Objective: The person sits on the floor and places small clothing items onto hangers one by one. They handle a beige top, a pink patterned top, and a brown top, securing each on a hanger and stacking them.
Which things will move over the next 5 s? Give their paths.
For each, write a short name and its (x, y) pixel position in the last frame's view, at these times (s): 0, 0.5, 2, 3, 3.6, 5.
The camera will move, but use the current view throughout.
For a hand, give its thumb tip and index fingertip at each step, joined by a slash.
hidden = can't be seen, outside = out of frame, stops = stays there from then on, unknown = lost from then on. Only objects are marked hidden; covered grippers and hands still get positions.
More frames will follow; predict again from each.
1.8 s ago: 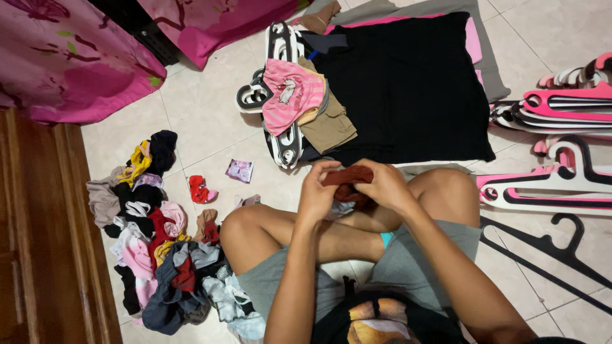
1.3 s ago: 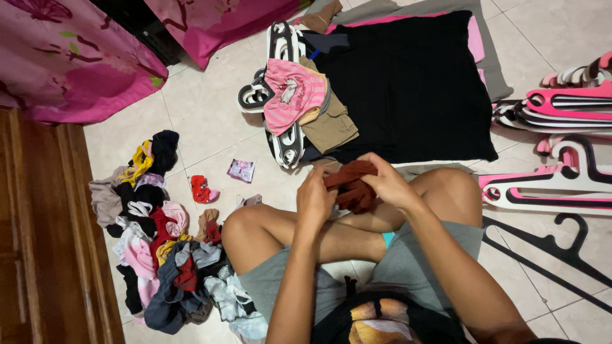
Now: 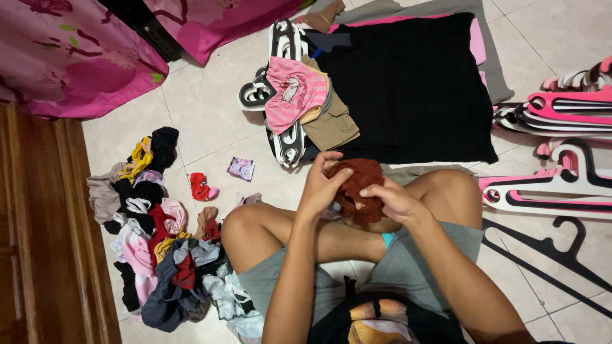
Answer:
rust-brown small garment: (359, 187) (375, 178) (345, 175) (353, 190) (343, 195) (348, 201)
left hand: (349, 170)/(342, 155) (355, 184)/(355, 190) (315, 170)/(322, 160) (360, 199)/(353, 183) (321, 183)/(322, 170) (335, 182)/(340, 183)
right hand: (362, 191)/(353, 183) (381, 174)/(369, 176) (375, 179)/(374, 173) (356, 185)/(353, 174) (352, 204)/(366, 197) (366, 191)/(354, 182)

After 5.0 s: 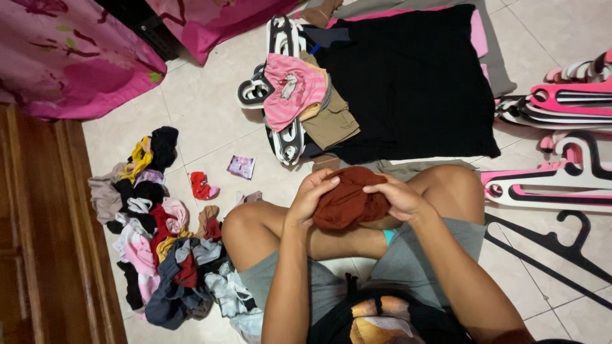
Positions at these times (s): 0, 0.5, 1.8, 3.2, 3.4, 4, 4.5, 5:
rust-brown small garment: (349, 198) (359, 197) (353, 196) (361, 200) (349, 200) (351, 191) (358, 180) (350, 177)
left hand: (336, 179)/(340, 180) (348, 196)/(358, 189) (347, 188)/(353, 178) (347, 194)/(356, 182) (331, 178)/(351, 172) (344, 175)/(353, 175) (323, 171)/(327, 166) (288, 168)/(301, 160)
right hand: (367, 188)/(355, 179) (371, 171)/(357, 169) (361, 189)/(355, 176) (374, 172)/(364, 169) (382, 165)/(380, 165) (373, 179)/(365, 174) (404, 152)/(412, 147) (425, 141)/(424, 133)

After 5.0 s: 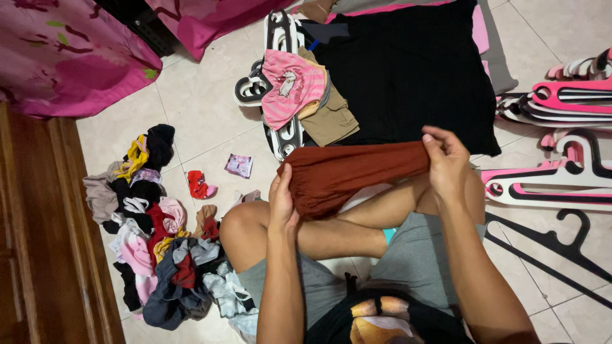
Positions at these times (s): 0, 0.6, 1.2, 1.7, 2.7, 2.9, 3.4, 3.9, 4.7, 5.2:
rust-brown small garment: (349, 174) (338, 166) (343, 162) (339, 180) (326, 178) (325, 177) (334, 166) (334, 170) (354, 179) (351, 173)
left hand: (286, 165)/(299, 157) (341, 172)/(335, 156) (349, 175)/(346, 167) (330, 175)/(333, 157) (304, 157)/(302, 154) (298, 157)/(297, 150) (316, 168)/(315, 145) (332, 177)/(329, 152) (339, 181)/(345, 177) (338, 176)/(344, 159)
right hand: (425, 137)/(424, 129) (374, 164)/(366, 154) (368, 174)/(361, 170) (362, 166)/(365, 152) (367, 195)/(370, 189) (372, 185)/(375, 182) (403, 137)/(401, 139) (349, 179)/(348, 174) (374, 156)/(370, 156) (369, 160)/(368, 148)

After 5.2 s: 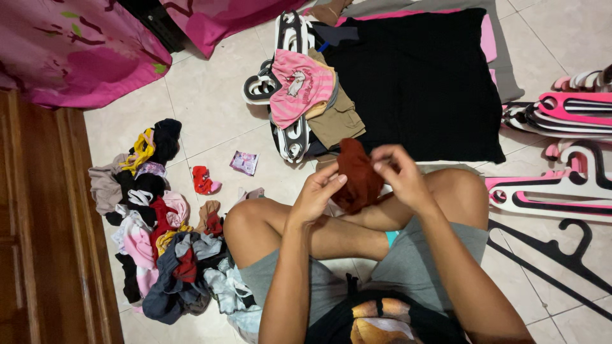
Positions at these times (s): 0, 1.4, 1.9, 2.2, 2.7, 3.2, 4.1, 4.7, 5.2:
rust-brown small garment: (356, 176) (346, 159) (348, 163) (356, 165) (349, 179) (347, 186) (339, 171) (347, 167) (357, 157)
left hand: (344, 178)/(350, 161) (339, 166)/(332, 145) (328, 169)/(327, 148) (330, 168)/(328, 165) (347, 161)/(343, 161) (345, 168)/(332, 166) (308, 160)/(304, 153) (316, 157)/(314, 144) (315, 142)/(311, 134)
right hand: (374, 164)/(373, 152) (343, 182)/(356, 161) (375, 163)/(377, 153) (401, 145)/(401, 136) (368, 152)/(363, 135) (365, 172)/(362, 161) (369, 158)/(376, 148) (380, 143)/(385, 134) (403, 115)/(398, 106)

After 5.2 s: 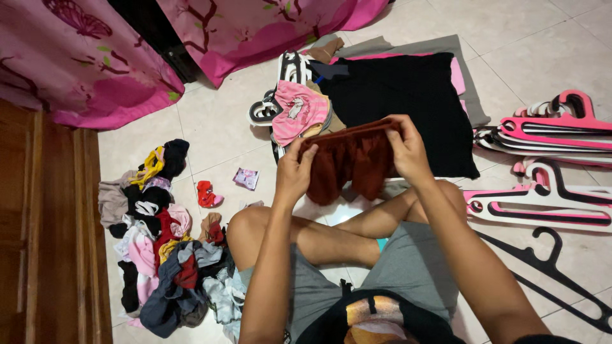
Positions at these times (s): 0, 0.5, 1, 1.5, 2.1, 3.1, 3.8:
rust-brown small garment: (349, 162) (343, 173) (353, 176) (342, 173) (344, 170) (340, 180) (347, 184)
left hand: (314, 148)/(310, 142) (298, 150)/(298, 150) (348, 155)/(340, 133) (315, 136)/(316, 134) (299, 144)/(299, 141) (313, 142)/(309, 135) (356, 165)/(340, 150)
right hand: (387, 127)/(383, 120) (384, 135)/(380, 137) (355, 153)/(348, 150) (365, 161)/(367, 159) (396, 146)/(411, 162) (362, 166)/(364, 170) (363, 159)/(355, 155)

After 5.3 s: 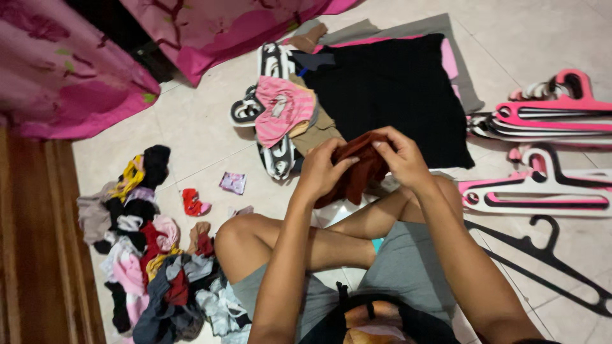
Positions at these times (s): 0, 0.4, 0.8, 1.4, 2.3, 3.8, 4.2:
rust-brown small garment: (358, 168) (418, 164) (528, 172) (534, 188) (520, 203) (355, 150) (315, 160)
white plastic hanger: (552, 187) (552, 187) (552, 187) (552, 187) (557, 192) (411, 131) (368, 144)
left hand: (356, 159)/(346, 147) (428, 143)/(422, 134) (533, 163)/(525, 155) (558, 178)/(555, 170) (546, 196)/(541, 186) (345, 138)/(342, 127) (306, 142)/(302, 135)
right hand: (375, 142)/(368, 138) (454, 143)/(449, 134) (553, 170)/(554, 159) (573, 190)/(561, 173) (567, 172)/(578, 173) (397, 107)/(404, 95) (347, 135)/(354, 109)

